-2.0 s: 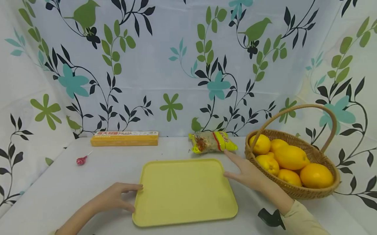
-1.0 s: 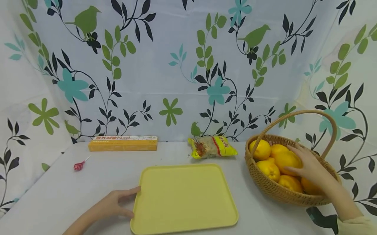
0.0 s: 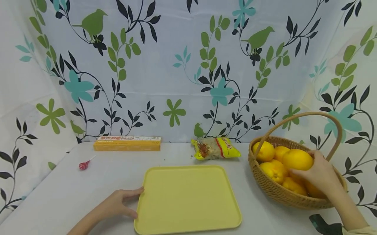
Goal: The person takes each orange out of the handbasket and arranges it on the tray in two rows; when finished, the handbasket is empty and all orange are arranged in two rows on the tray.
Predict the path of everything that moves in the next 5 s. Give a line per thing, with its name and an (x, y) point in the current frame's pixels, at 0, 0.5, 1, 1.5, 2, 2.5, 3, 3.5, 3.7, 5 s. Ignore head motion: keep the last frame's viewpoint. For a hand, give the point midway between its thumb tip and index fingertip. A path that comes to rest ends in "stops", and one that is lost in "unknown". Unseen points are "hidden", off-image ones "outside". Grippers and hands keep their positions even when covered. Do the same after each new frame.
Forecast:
orange: (297, 161) (292, 162) (225, 169) (193, 156) (173, 156) (160, 163) (159, 167) stops
right hand: (294, 161) (292, 159) (225, 167) (192, 153) (173, 153) (159, 160) (158, 163) (158, 164) (157, 163) (222, 163)

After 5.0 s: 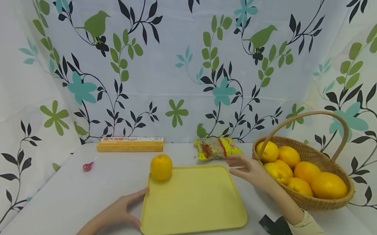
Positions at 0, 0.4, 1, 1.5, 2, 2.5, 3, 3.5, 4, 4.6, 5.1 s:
orange: (329, 186) (329, 186) (329, 186) (329, 186) (326, 187) (326, 186) (326, 185) (325, 183) (327, 166) (300, 168) (266, 177)
right hand: (224, 163) (251, 162) (290, 164) (306, 170) (316, 184) (316, 179) (316, 175) (318, 176) (326, 159) (301, 162) (266, 172)

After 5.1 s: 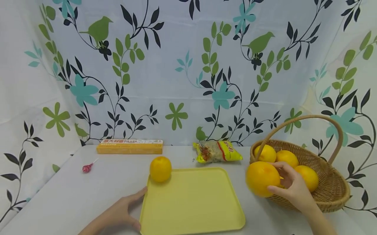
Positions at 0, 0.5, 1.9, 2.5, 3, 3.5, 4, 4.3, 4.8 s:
orange: (263, 179) (217, 172) (186, 168) stops
right hand: (264, 174) (218, 168) (184, 163) (188, 164) (194, 162) (221, 155) (259, 154) (269, 154) (269, 155)

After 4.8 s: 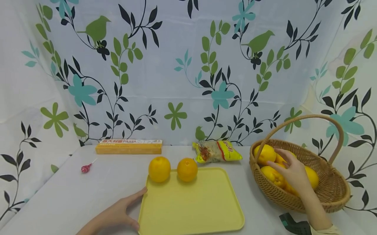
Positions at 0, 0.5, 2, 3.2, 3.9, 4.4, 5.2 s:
orange: (272, 176) (273, 176) (286, 157) (225, 160) (213, 165) (209, 169) (207, 168)
right hand: (269, 155) (268, 163) (287, 154) (224, 160) (211, 164) (208, 168) (204, 163)

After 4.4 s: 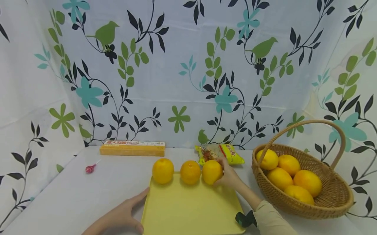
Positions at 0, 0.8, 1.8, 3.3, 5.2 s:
right hand: (211, 171) (207, 166) (184, 169) (220, 154) (263, 158)

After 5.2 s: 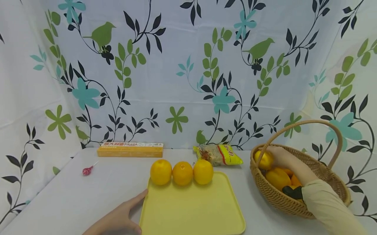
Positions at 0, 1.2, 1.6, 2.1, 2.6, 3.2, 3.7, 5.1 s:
orange: (264, 160) (278, 152) (290, 152) (284, 164) (257, 164) (233, 171) (227, 172) (223, 175)
right hand: (261, 158) (274, 148) (286, 145) (279, 154) (253, 155) (228, 163) (223, 166) (220, 171)

